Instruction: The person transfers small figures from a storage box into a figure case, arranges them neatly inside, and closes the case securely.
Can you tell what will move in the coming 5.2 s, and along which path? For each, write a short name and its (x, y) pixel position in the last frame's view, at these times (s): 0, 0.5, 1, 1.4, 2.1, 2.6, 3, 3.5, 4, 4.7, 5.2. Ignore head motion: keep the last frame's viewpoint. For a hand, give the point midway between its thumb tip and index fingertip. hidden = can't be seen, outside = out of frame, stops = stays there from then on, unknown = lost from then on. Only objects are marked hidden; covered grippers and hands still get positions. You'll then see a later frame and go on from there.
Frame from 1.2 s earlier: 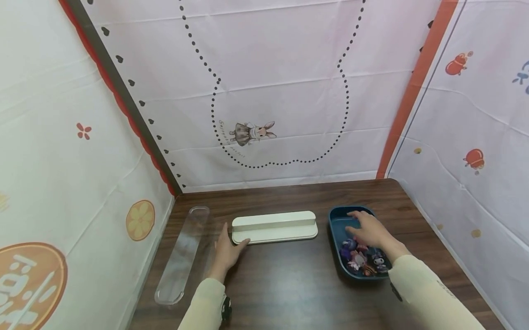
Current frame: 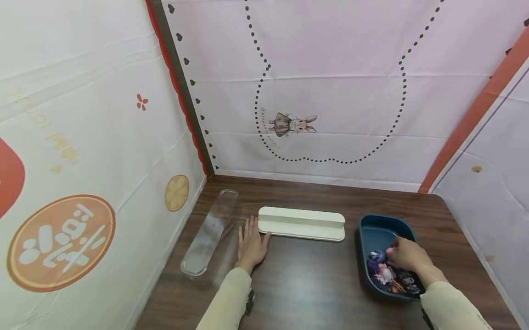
pink figure with yellow-green top: (390, 252) (392, 233) (372, 229) (348, 223) (305, 214) (276, 219) (269, 219) stops
right hand: (389, 250) (387, 231) (364, 229) (342, 222) (294, 215) (268, 219) (262, 221) (258, 223) (260, 223) (265, 219) (282, 218)

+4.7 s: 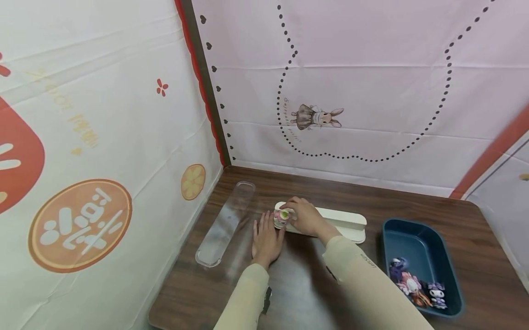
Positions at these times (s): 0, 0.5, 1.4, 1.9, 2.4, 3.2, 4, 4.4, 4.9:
dark purple figure with yellow base: (400, 264) (400, 264) (400, 264) (400, 264) (399, 265) (399, 271) (401, 255) (392, 240) (380, 232)
right hand: (282, 215) (299, 215) (369, 220) (396, 246) (389, 269) (391, 278) (393, 256) (382, 244) (366, 235)

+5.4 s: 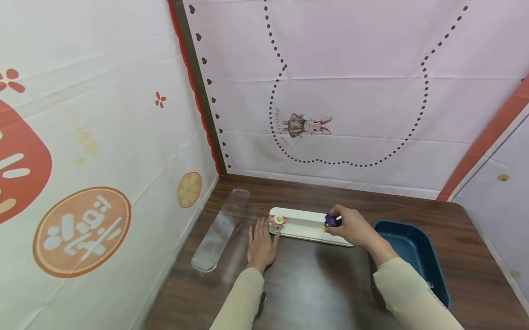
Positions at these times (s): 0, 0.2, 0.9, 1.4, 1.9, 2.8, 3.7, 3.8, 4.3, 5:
dark purple figure with yellow base: (331, 221) (317, 220) (293, 221) stops
small blue and white figure: (388, 267) (388, 267) (388, 267) (388, 267) (388, 267) (388, 267) (388, 267) (388, 267) (392, 263) (392, 252)
right hand: (325, 226) (310, 224) (288, 223) (288, 223) (287, 223) (296, 220) (384, 252) (384, 255) (386, 263) (386, 259)

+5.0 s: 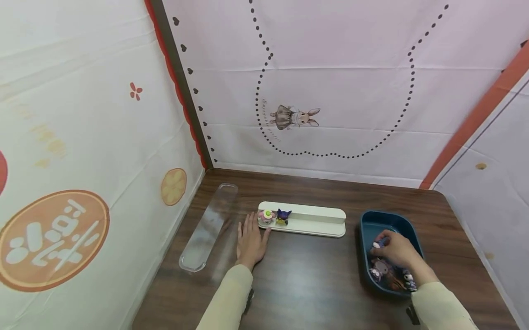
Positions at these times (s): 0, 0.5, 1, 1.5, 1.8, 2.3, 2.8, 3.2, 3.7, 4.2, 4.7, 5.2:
dark purple figure with yellow base: (283, 217) (283, 217) (283, 217) (283, 217) (283, 217) (283, 217) (283, 217) (283, 217) (283, 217) (283, 217) (283, 217) (272, 237)
small blue and white figure: (380, 244) (379, 232) (353, 227) (336, 225) (325, 229) (316, 226) (307, 221) (302, 221) (294, 221) stops
right hand: (373, 248) (369, 234) (344, 228) (325, 229) (315, 232) (308, 227) (297, 220) (293, 218) (289, 221) (282, 225) (279, 231) (268, 243)

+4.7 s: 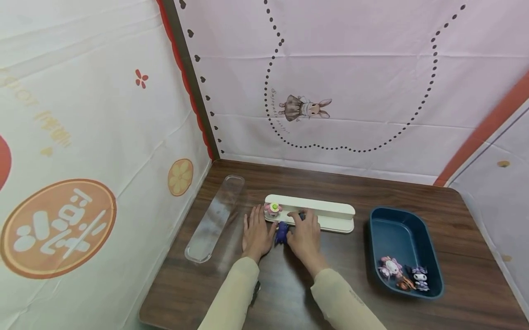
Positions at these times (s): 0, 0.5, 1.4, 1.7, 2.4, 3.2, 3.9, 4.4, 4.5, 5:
dark purple figure with yellow base: (282, 233) (280, 236) (283, 233) (287, 225) (289, 213) stops
right hand: (285, 224) (274, 236) (276, 237) (277, 229) (283, 213) (284, 210) (282, 209) (282, 209) (283, 208) (342, 214)

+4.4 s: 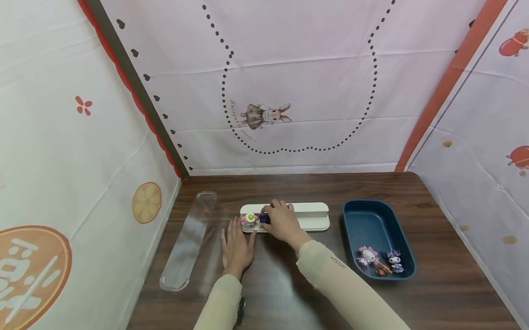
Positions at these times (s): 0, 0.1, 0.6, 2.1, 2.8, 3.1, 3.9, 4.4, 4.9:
pink and white kitty figure: (368, 257) (368, 257) (368, 257) (368, 254) (368, 237) (356, 224) (309, 213) (294, 217) (290, 220)
right hand: (258, 219) (259, 217) (316, 213) (360, 253) (359, 236) (348, 222) (299, 213) (286, 219) (285, 220)

